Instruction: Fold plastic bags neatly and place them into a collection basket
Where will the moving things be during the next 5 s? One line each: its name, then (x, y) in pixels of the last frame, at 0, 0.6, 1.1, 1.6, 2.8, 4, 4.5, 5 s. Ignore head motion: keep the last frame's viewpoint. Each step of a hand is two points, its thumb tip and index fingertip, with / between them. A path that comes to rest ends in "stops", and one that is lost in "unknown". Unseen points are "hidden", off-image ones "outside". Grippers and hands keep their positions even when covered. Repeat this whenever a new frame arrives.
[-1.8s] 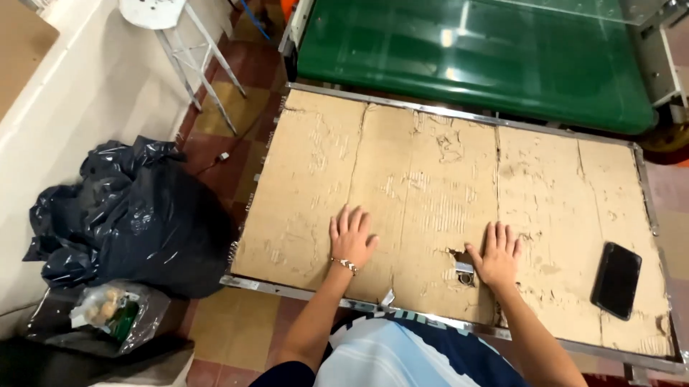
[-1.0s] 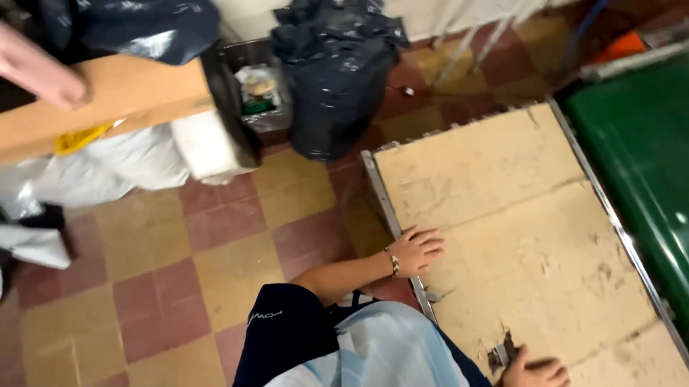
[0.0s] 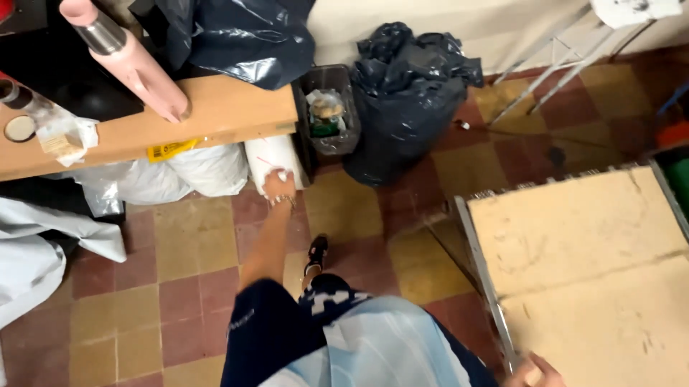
dark gray plastic bag: (242, 38) (242, 38) outside (315, 3) (465, 248) outside (686, 368) (674, 345)
left hand: (291, 166)/(285, 164) (211, 43)/(188, 46) outside outside (509, 244)/(538, 234) (660, 193)/(682, 177) unknown
right hand: (519, 339)/(516, 331) (440, 245)/(435, 242) (413, 211)/(415, 209) (390, 37)/(405, 13) (581, 341)/(549, 261) outside unknown

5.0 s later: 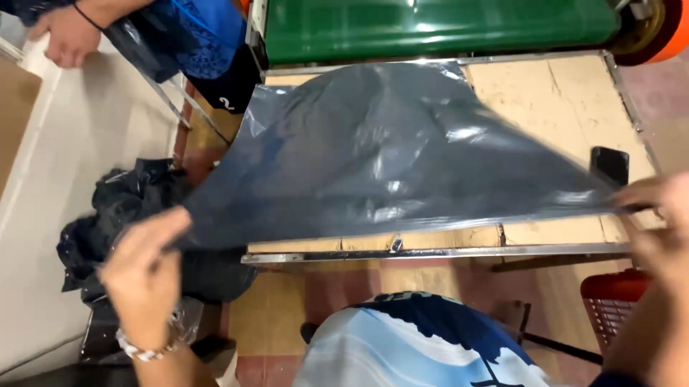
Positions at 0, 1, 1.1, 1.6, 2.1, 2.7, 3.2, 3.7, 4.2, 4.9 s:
dark gray plastic bag: (382, 161) (360, 179) (364, 179) (360, 177) (362, 180) (368, 186) (371, 186) (369, 177) (359, 188) (265, 339)
left hand: (168, 250)/(188, 221) (288, 176)/(274, 161) (297, 189)/(284, 171) (222, 134)/(271, 157) (249, 133)/(280, 155) (286, 197)/(279, 199) (280, 194)/(276, 196) (289, 204)/(266, 205) (272, 214)/(270, 219) outside
right hand: (589, 216)/(591, 217) (438, 151)/(450, 129) (431, 161)/(443, 139) (431, 162)/(445, 142) (430, 162)/(445, 141) (461, 174)/(482, 158) (472, 196)/(488, 188) (465, 188)/(487, 185) (453, 179)/(466, 183) (308, 282)/(308, 280)

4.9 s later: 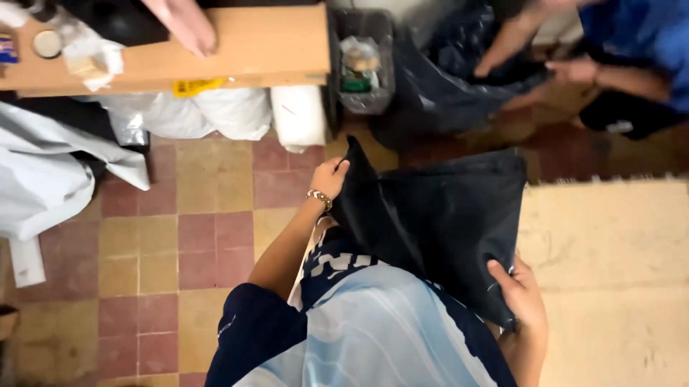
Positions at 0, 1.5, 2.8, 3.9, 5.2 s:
dark gray plastic bag: (441, 226) outside outside stops
left hand: (348, 160)/(344, 170) outside (380, 220)/(380, 221) (540, 291)/(567, 281) (574, 343)/(579, 326)
right hand: (493, 262)/(489, 258) (364, 107)/(370, 97) (460, 257)/(464, 247) outside outside

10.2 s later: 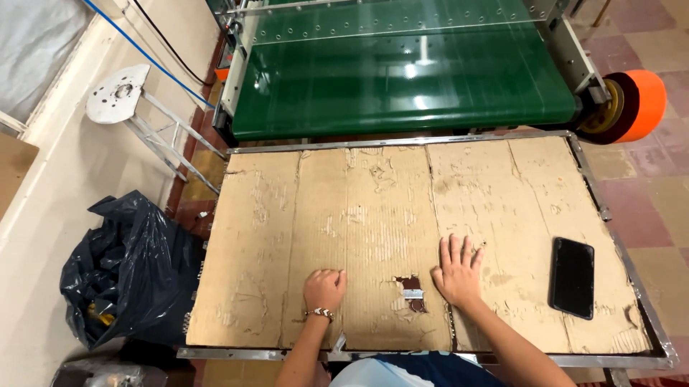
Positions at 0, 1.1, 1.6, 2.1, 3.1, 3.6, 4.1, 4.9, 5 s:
left hand: (343, 272)/(336, 285) (344, 271)/(337, 283) (344, 272)/(337, 284) (343, 271)/(336, 283) (345, 273)/(331, 255) stops

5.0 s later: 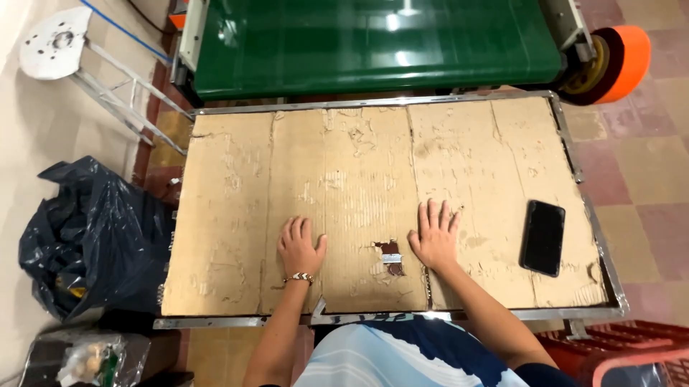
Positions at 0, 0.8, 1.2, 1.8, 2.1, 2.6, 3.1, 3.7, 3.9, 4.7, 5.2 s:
right hand: (411, 232)/(420, 204) (411, 232)/(421, 204) (411, 232)/(420, 204) (411, 233)/(421, 205) (410, 233)/(421, 205) (410, 233)/(420, 204) (411, 234)/(420, 205) (410, 233)/(420, 205) (410, 233)/(420, 204) (410, 234)/(420, 206) (518, 230)/(559, 222)

